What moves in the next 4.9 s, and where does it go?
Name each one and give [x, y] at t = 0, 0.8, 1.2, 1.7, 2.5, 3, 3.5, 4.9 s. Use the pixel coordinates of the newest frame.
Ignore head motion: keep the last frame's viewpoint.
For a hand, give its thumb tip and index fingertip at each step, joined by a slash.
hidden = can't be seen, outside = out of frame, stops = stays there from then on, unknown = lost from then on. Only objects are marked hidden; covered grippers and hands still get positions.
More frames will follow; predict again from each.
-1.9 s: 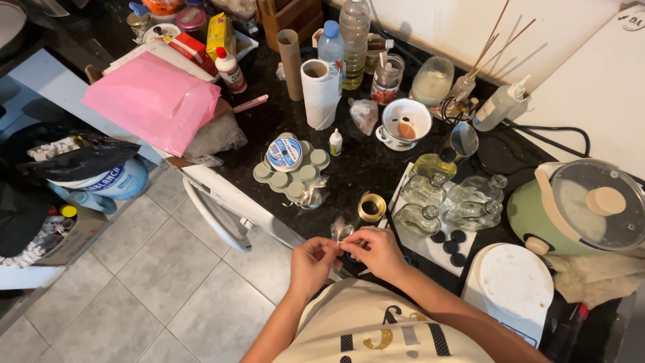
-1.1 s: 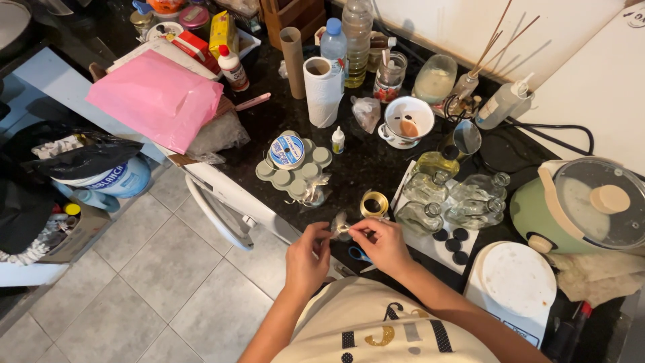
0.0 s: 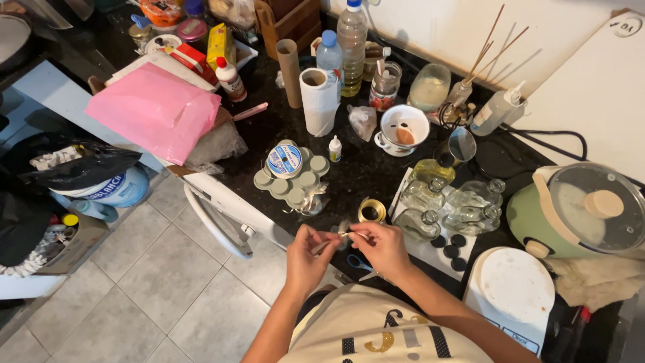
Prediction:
small clear bag with ribbon: [343, 234] [338, 241] [337, 241] [335, 239] [328, 232] [329, 233] [336, 233] [334, 236]
left hand: [340, 242]/[322, 243] [329, 237]/[326, 239] [325, 233]/[322, 236] [339, 226]/[340, 220] [331, 246]/[321, 241] [327, 242]/[325, 241] [338, 237]/[330, 236] [331, 260]/[318, 248]
right hand: [352, 236]/[350, 229] [348, 240]/[350, 241] [349, 240]/[350, 241] [344, 231]/[344, 234] [342, 232]/[341, 228] [337, 229]/[341, 230] [348, 222]/[359, 189] [361, 217]/[359, 213]

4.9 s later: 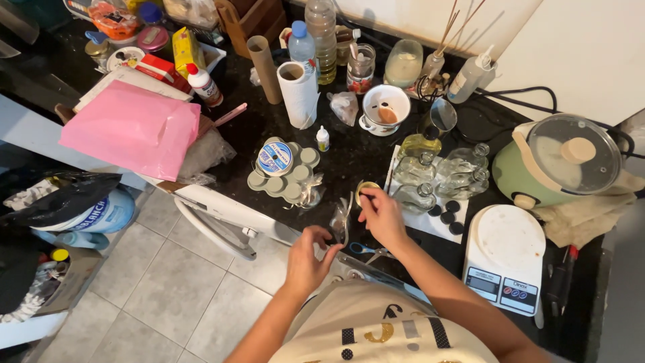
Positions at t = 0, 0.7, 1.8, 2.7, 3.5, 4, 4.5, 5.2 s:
small clear bag with ribbon: [341, 222] [344, 221] [342, 214] [339, 219] [341, 215] [350, 216] [351, 208] [347, 208]
blue-handled scissors: [371, 251] [371, 251] [371, 251] [371, 251] [388, 230] [372, 186] [428, 184] [428, 172]
left hand: [342, 245]/[328, 237] [346, 240]/[341, 244] [351, 234]/[353, 236] [331, 267]/[326, 272] [348, 228]/[326, 202] [354, 207]/[349, 206] [351, 198]/[345, 202] [355, 201]/[352, 204]
right hand: [363, 200]/[360, 195] [359, 256]/[367, 244] [357, 230]/[359, 236] [361, 179]/[360, 182] [387, 243]/[389, 241] [363, 204]/[368, 212] [443, 200]/[451, 222] [429, 189]/[436, 220]

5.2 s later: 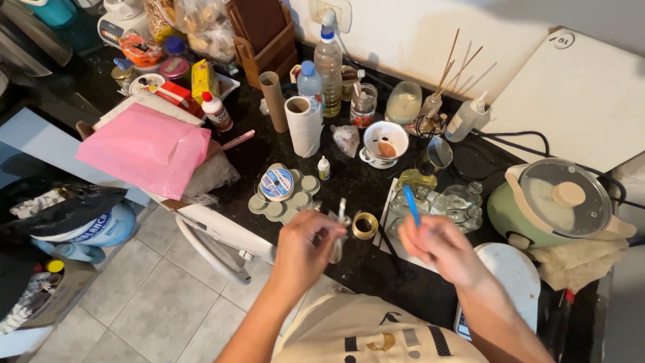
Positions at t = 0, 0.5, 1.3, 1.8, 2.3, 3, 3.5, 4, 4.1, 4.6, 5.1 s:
small clear bag with ribbon: [338, 238] [346, 248] [344, 234] [346, 232] stops
blue-handled scissors: [412, 209] [363, 226] [362, 215] [366, 200] [374, 194] [381, 189] [366, 185] [386, 235] [382, 242] [401, 222] [407, 189]
left hand: [346, 231]/[343, 235] [355, 242]/[350, 244] [353, 233]/[348, 235] [352, 229]/[346, 231] [352, 231]/[349, 230] [354, 227]/[352, 218] [355, 225]/[351, 225] [353, 215]/[342, 219] [354, 217]/[342, 221] [351, 235]/[343, 219] [345, 223]/[336, 214]
right hand: [416, 224]/[423, 254] [354, 247]/[380, 250] [353, 244]/[382, 244] [352, 239]/[379, 222] [360, 236]/[383, 231] [362, 241]/[381, 229] [358, 227]/[377, 240] [355, 233]/[358, 227] [349, 237]/[354, 230] [356, 233]/[358, 229] [388, 238]/[388, 225]

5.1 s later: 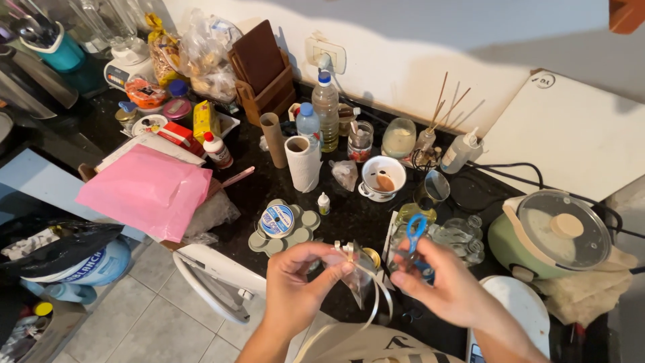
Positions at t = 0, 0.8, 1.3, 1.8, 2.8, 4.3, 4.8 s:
small clear bag with ribbon: [358, 275] [362, 285] [357, 283] [368, 284] [367, 290] [358, 287] [349, 289]
blue-handled scissors: [414, 239] [398, 251] [387, 266] [433, 253] [414, 231] [391, 241] [437, 272]
left hand: [352, 267]/[343, 258] [352, 269]/[340, 260] [356, 270]/[355, 268] [360, 268]/[350, 261] [365, 271]/[357, 266] [360, 265]/[357, 265] [349, 270]/[351, 271]
right hand: [394, 279]/[393, 264] [367, 278]/[390, 265] [376, 294]/[394, 301] [384, 284]/[416, 266] [377, 270]/[382, 239] [372, 274]/[378, 266] [460, 302]/[453, 315]

